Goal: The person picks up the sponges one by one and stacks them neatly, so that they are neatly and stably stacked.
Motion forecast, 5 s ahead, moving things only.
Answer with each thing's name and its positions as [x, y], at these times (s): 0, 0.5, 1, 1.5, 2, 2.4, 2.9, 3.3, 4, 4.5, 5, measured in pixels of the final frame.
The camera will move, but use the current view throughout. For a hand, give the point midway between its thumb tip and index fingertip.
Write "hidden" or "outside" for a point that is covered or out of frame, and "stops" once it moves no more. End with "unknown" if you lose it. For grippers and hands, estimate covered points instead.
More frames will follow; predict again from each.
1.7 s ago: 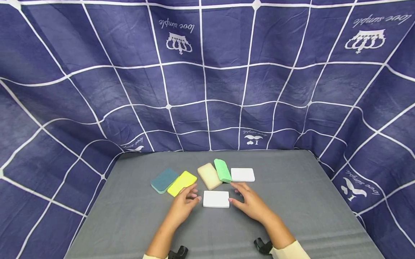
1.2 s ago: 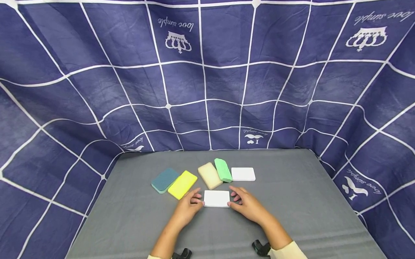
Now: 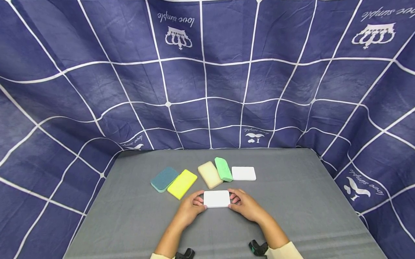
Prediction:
right hand: [226, 201] [226, 201] [233, 193] [242, 184] [248, 179] [252, 177] stops

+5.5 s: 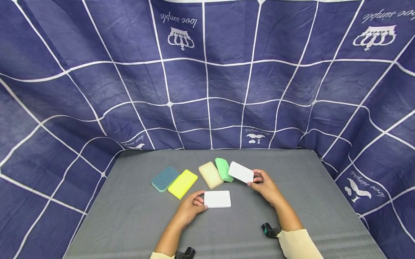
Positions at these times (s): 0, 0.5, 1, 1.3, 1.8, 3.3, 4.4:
white rectangular sponge: [241, 173] [235, 178] [230, 185] [226, 190] [221, 194] [217, 197] [218, 196]
right hand: [249, 179] [243, 184] [238, 190] [234, 194] [229, 197] [225, 200] [225, 200]

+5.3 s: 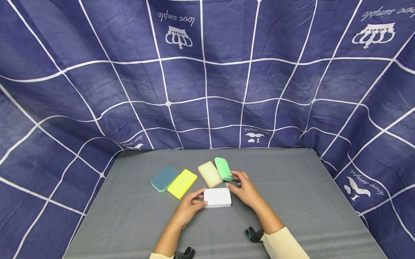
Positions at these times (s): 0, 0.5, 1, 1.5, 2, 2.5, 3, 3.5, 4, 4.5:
light green sponge: [223, 169] [223, 169] [224, 168] [224, 168] [225, 169] [227, 168] [226, 172] [223, 177] [221, 185] [218, 192]
right hand: [227, 180] [227, 177] [227, 178] [226, 178] [229, 177] [233, 176] [235, 180] [233, 184] [231, 190] [229, 195]

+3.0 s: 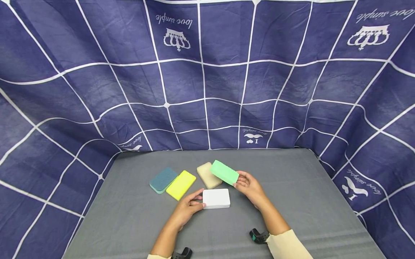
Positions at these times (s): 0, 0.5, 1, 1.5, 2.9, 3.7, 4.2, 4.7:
light green sponge: [224, 173] [222, 178] [219, 186] [216, 192] stops
right hand: [233, 180] [231, 184] [230, 191] [227, 196] stops

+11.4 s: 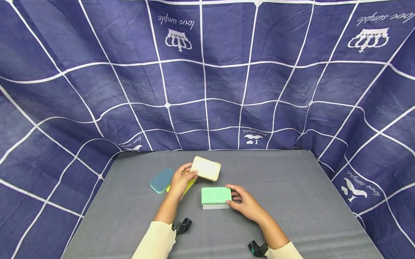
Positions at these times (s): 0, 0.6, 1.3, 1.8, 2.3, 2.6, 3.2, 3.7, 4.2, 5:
cream sponge: [206, 168] [209, 173] [213, 183] [214, 187] [216, 190] stops
left hand: [192, 169] [195, 175] [199, 182] [200, 186] [202, 193] [203, 195] [202, 194] [203, 192] [204, 193] [197, 189]

